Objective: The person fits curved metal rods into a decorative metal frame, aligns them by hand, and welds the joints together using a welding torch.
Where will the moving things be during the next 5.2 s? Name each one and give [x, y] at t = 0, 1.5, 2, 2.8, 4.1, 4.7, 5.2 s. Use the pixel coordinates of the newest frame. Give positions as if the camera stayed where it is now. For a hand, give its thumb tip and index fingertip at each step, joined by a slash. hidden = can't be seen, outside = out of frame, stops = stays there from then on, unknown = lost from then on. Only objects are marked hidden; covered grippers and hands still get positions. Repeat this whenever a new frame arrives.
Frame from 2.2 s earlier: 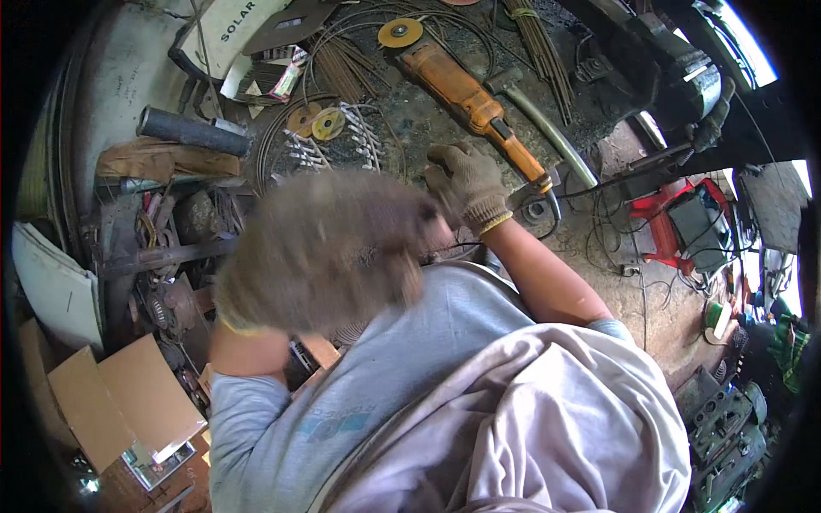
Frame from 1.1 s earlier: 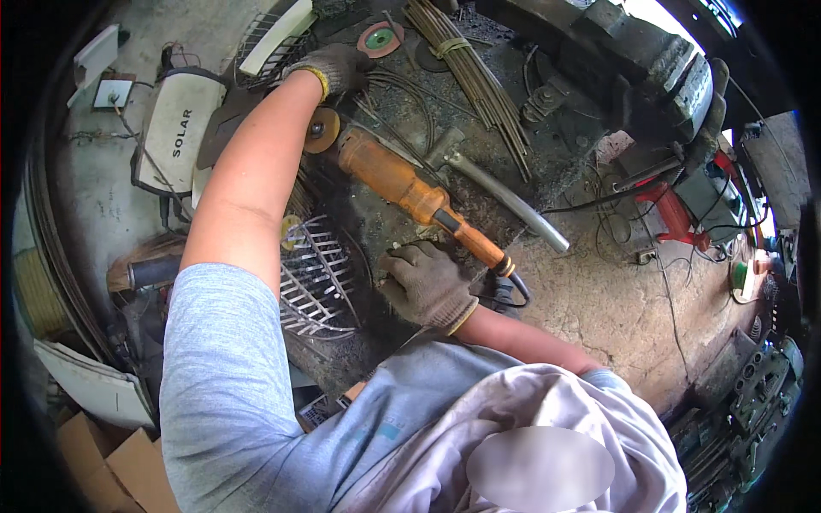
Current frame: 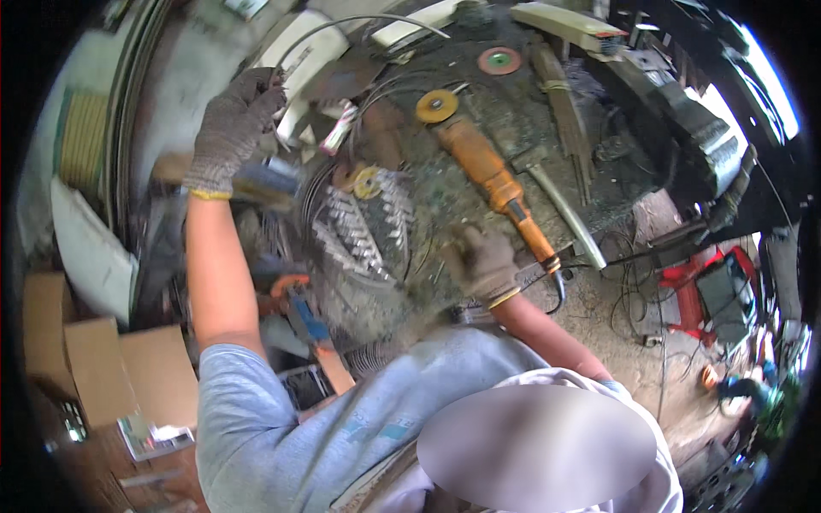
curved metal rod: [359, 18] [397, 239] [357, 184] stops
left hand: [280, 92]/[278, 83] [356, 288]/[349, 279] [326, 249]/[321, 241] [331, 244]/[321, 237] [332, 247]/[324, 238] [316, 253]/[313, 244] [330, 254]/[322, 243]
right hand: [447, 247]/[452, 227] [453, 224]/[457, 208] [414, 185]/[422, 170] [426, 190]/[430, 174] [430, 183]/[437, 170] [438, 183]/[433, 168] [445, 172]/[439, 163]

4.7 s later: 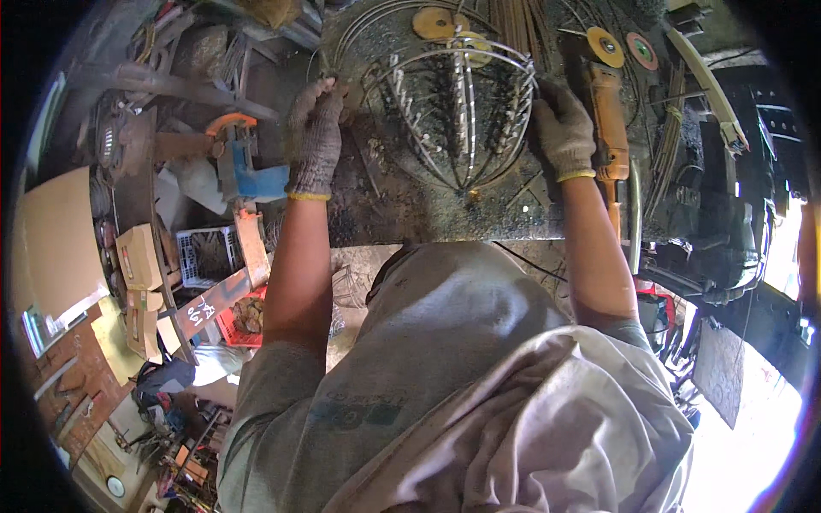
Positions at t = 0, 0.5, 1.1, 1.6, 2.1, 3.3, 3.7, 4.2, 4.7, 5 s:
curved metal rod: [449, 51] [455, 47] [454, 47] [456, 47] [461, 46] [452, 41] [487, 5] hidden hidden hidden
left hand: [336, 94]/[333, 81] [356, 103]/[349, 84] [364, 99]/[350, 80] [366, 94]/[351, 79] [360, 94]/[348, 80] [361, 99]/[351, 85] [358, 80]/[353, 69] [345, 103]/[340, 86] [334, 65]/[324, 53] outside
right hand: [539, 100]/[539, 83] [551, 96]/[546, 82] [531, 96]/[534, 85] [531, 96]/[534, 85] [567, 94]/[557, 75] [532, 94]/[535, 83] [567, 85]/[568, 75] [661, 116]/[647, 116] [663, 135]/[671, 135] [548, 187]/[567, 165]

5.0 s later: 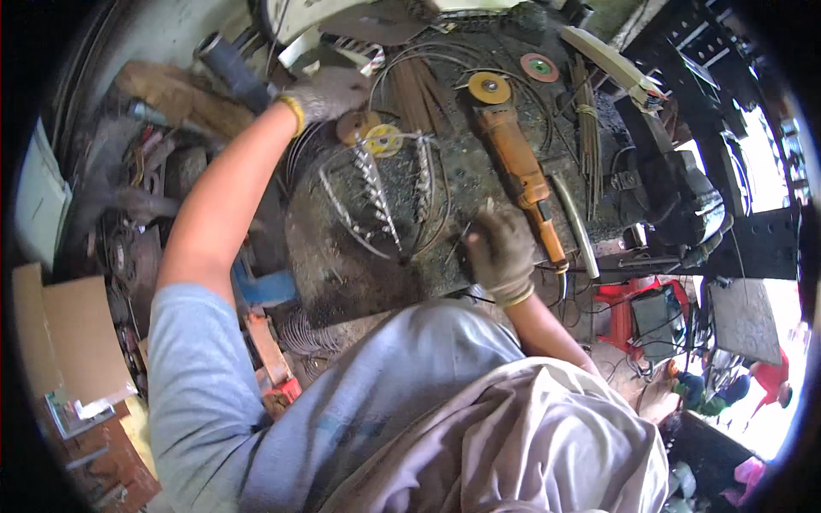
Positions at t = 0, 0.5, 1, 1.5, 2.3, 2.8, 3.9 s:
curved metal rod: [417, 49] [446, 27] [389, 93] [372, 137] [368, 145] [367, 141] [356, 145]
left hand: [359, 99]/[362, 90] [380, 60]/[374, 57] [278, 191]/[275, 173] [318, 211]/[309, 201] [318, 202]/[306, 187] [315, 210]/[305, 196] [313, 206]/[303, 197]
right hand: [475, 234]/[484, 210] [464, 242]/[469, 223] [462, 161]/[479, 115] [444, 152]/[450, 141] [444, 154]/[446, 143] [446, 157]/[448, 144] [446, 160]/[448, 146]

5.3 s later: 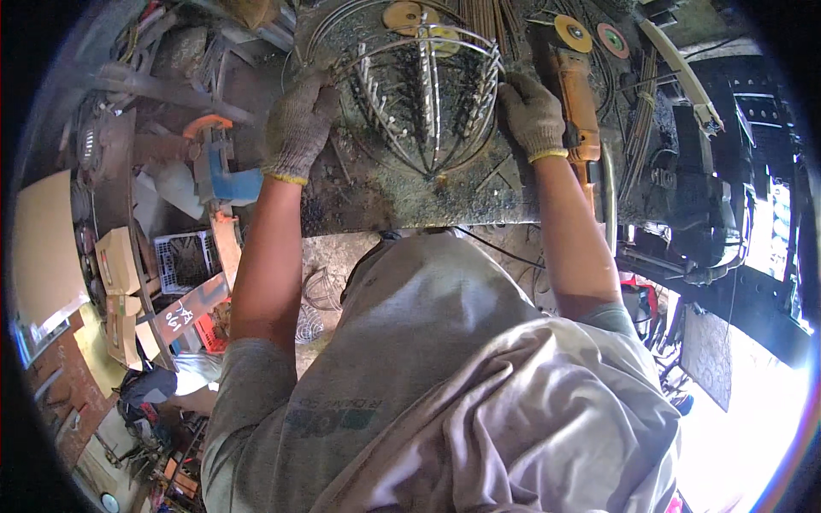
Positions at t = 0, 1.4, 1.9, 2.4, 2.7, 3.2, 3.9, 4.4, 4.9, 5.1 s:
curved metal rod: [421, 40] [429, 46] [431, 46] [420, 42] [424, 34] [463, 36] [530, 223] [506, 248] [427, 33] [422, 35]
left hand: [333, 90]/[325, 77] [379, 56]/[376, 42] [378, 57]/[376, 42] [335, 79]/[325, 59] [337, 83]/[326, 71] [315, 119]/[311, 107] [309, 287]/[345, 250] [300, 279]/[326, 269] [339, 68]/[334, 54] [339, 73]/[332, 60]
right hand: [502, 86]/[506, 78] [498, 87]/[501, 79] [498, 87]/[500, 78] [497, 87]/[499, 77] [507, 85]/[508, 74] [573, 118]/[557, 107] [646, 249]/[590, 249] [615, 258]/[597, 253] [499, 68]/[499, 62] [498, 67]/[498, 61]

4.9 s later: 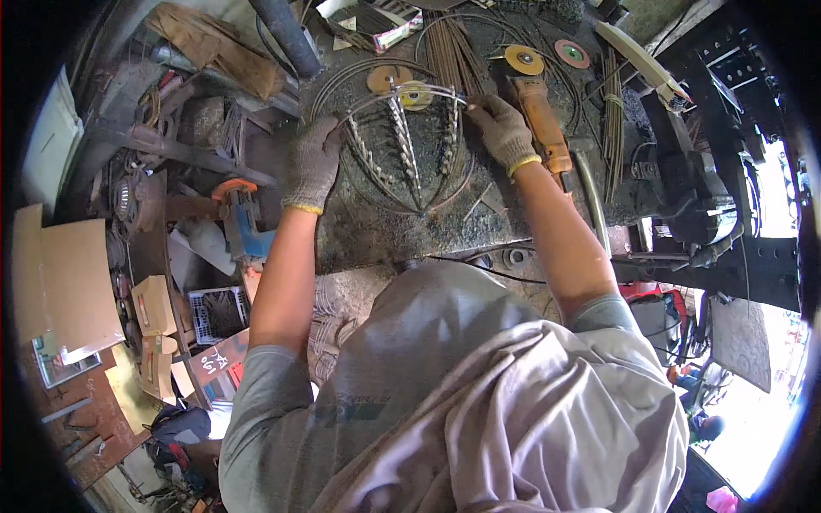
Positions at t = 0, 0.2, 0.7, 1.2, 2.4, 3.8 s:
left hand: [338, 132]/[333, 120] [339, 136]/[332, 125] [342, 135]/[334, 125] [319, 154]/[314, 140] [335, 152]/[326, 142] [328, 150]/[318, 142]
right hand: [471, 109]/[473, 104] [470, 108]/[471, 103] [471, 109]/[471, 102] [474, 110]/[473, 102] [480, 111]/[485, 103] [503, 122]/[496, 95]

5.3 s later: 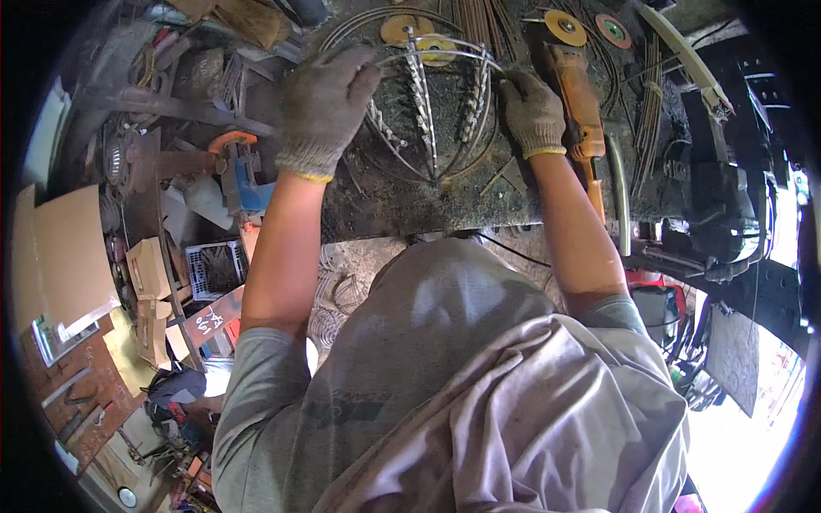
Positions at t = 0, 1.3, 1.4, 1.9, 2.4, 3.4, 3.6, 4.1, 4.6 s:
right hand: [505, 82]/[508, 73] [502, 84]/[507, 74] [502, 84]/[508, 70] [519, 154]/[532, 128] [513, 187]/[513, 179] [509, 183]/[520, 152] [596, 202]/[632, 190] [711, 257]/[714, 251] [713, 264]/[713, 252]

